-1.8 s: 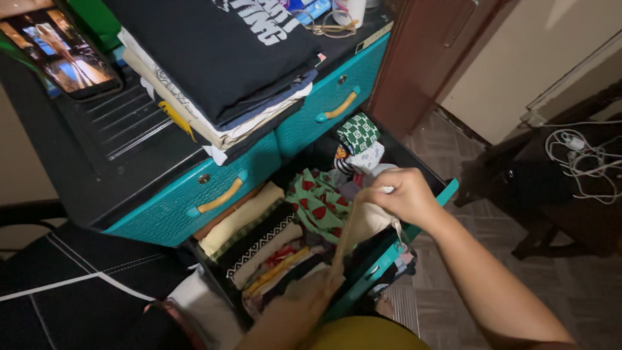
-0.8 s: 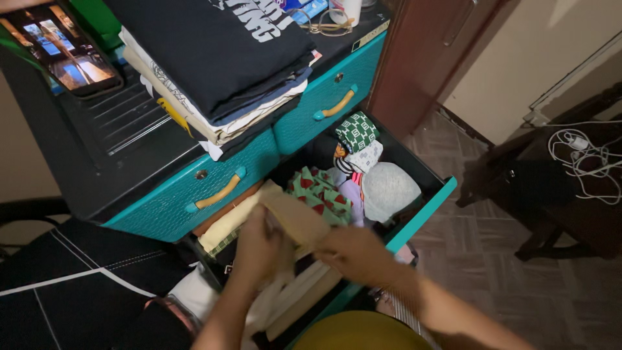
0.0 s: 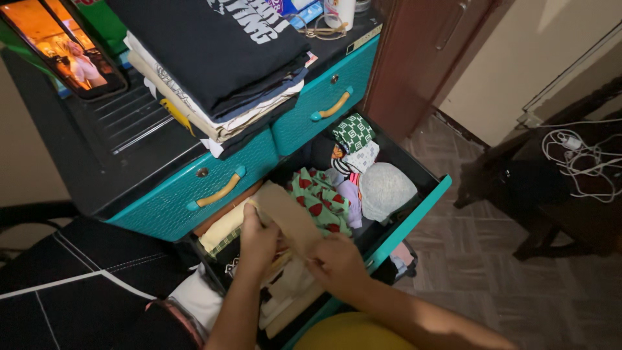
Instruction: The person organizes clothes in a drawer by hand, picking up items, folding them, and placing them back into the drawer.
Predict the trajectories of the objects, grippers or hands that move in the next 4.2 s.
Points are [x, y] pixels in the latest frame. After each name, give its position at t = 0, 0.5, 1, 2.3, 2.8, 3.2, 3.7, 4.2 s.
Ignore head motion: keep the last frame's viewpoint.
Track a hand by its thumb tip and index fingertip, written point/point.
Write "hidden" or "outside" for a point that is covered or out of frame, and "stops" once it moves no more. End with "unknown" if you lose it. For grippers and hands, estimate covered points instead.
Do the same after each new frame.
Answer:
beige bra: [289, 224] [290, 207] [280, 205] [307, 218] [317, 238] [323, 253] [304, 249] [290, 243]
left hand: [275, 216]/[266, 198] [291, 224]/[274, 198] [303, 214]/[266, 200] [280, 229]/[262, 208] [297, 252]/[312, 221] [309, 252]/[319, 224] [277, 233]/[282, 224] [262, 223]/[266, 209]
right hand: [307, 263]/[312, 259] [302, 244]/[323, 249] [319, 234]/[324, 234] [326, 219]/[315, 216] [323, 231]/[312, 221] [323, 235]/[315, 228] [313, 260]/[311, 253] [316, 271]/[304, 259]

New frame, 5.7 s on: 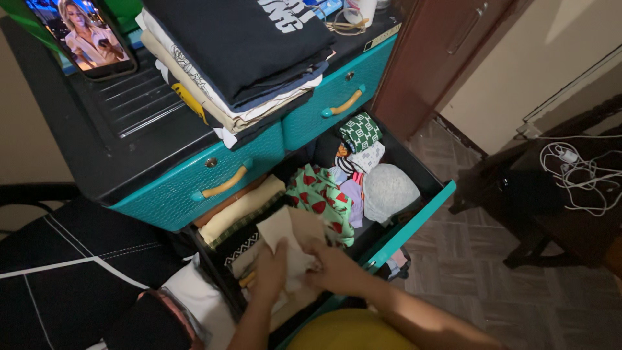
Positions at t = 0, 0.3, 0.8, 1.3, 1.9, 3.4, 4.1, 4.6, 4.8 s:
beige bra: [294, 245] [277, 249] [278, 259] [279, 261] [278, 264] [282, 262] [280, 263] [277, 262] [267, 263]
left hand: [285, 240]/[279, 238] [265, 247]/[238, 218] [268, 260]/[263, 254] [282, 273]/[268, 251] [280, 278]/[276, 253] [281, 276]/[280, 251] [274, 275]/[273, 249] [276, 278]/[271, 249] [266, 278]/[259, 246]
right hand: [306, 277]/[302, 245] [337, 275]/[335, 260] [353, 219]/[352, 213] [364, 230]/[358, 220] [360, 249]/[359, 238] [373, 214]/[373, 208] [374, 237]/[372, 227] [385, 220]/[380, 216] [376, 241]/[374, 235]

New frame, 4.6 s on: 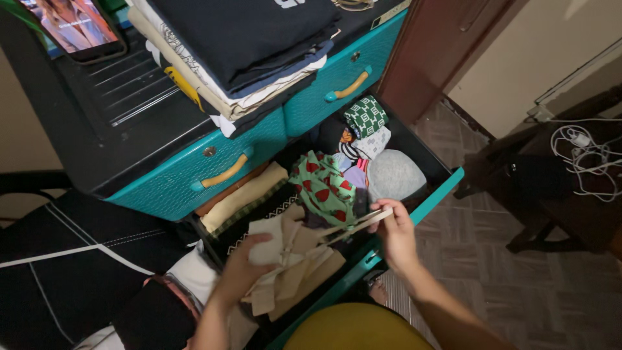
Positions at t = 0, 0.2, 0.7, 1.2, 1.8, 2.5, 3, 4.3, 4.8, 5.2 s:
beige bra: [277, 253] [267, 254] [266, 258] [267, 260] [270, 254] [269, 244] [263, 242] [294, 234] [306, 237] [299, 252]
left hand: [276, 268]/[270, 239] [266, 269]/[259, 236] [264, 276]/[256, 241] [268, 276]/[258, 238] [263, 283]/[267, 237] [260, 276]/[263, 224] [253, 270]/[254, 223] [294, 267]/[297, 247] [306, 266]/[282, 230] [305, 266]/[306, 242]
right hand: [388, 209]/[382, 205] [378, 230]/[376, 224] [362, 245]/[363, 239] [370, 234]/[380, 227] [319, 248]/[311, 231] [299, 268]/[306, 208] [298, 275]/[300, 284] [311, 237]/[297, 230] [318, 243]/[305, 239] [305, 253]/[299, 239]

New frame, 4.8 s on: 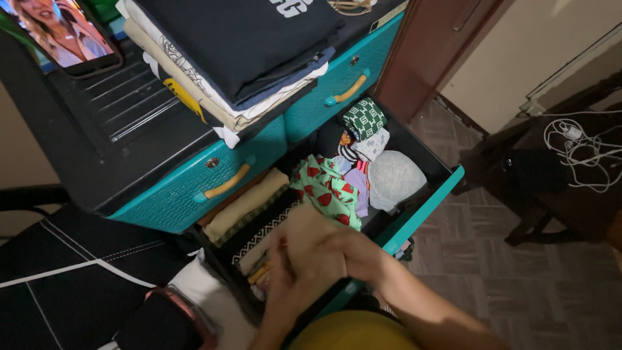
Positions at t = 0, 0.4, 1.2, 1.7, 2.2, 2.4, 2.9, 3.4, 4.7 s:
beige bra: [311, 243] [304, 258] [297, 249] [293, 244] [295, 246] [294, 245] [294, 243] [292, 241] [299, 240]
left hand: [312, 273]/[287, 237] [311, 272]/[311, 249] [294, 242]/[294, 232] [295, 241]/[290, 229] [297, 241]/[291, 229] [298, 242]/[293, 228] [299, 239]/[293, 228] [296, 237]/[286, 225] [300, 236]/[292, 225]
right hand: [323, 248]/[310, 245] [311, 259]/[303, 245] [313, 253]/[320, 248] [314, 244]/[324, 235] [313, 250]/[313, 242] [314, 252]/[319, 238] [315, 248]/[319, 232] [319, 241]/[321, 232] [318, 246]/[326, 240]

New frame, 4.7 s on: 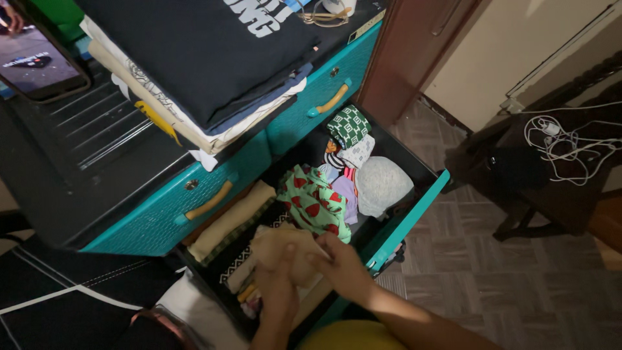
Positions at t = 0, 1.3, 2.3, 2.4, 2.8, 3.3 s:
beige bra: [289, 253] [308, 235] [274, 261] [272, 265] [270, 273] [273, 275]
gray padded bra nested with a pink one: [383, 185] [383, 185] [390, 179] [389, 178] [391, 168] [391, 171]
left hand: [290, 248]/[282, 237] [318, 250]/[313, 238] [286, 274]/[278, 257] [283, 278]/[274, 260] [280, 285]/[270, 268] [285, 283]/[276, 266]
right hand: [309, 258]/[316, 250] [341, 226]/[333, 231] [397, 174]/[376, 187] [399, 172]/[379, 188] [408, 165]/[389, 177] [409, 171]/[382, 181]

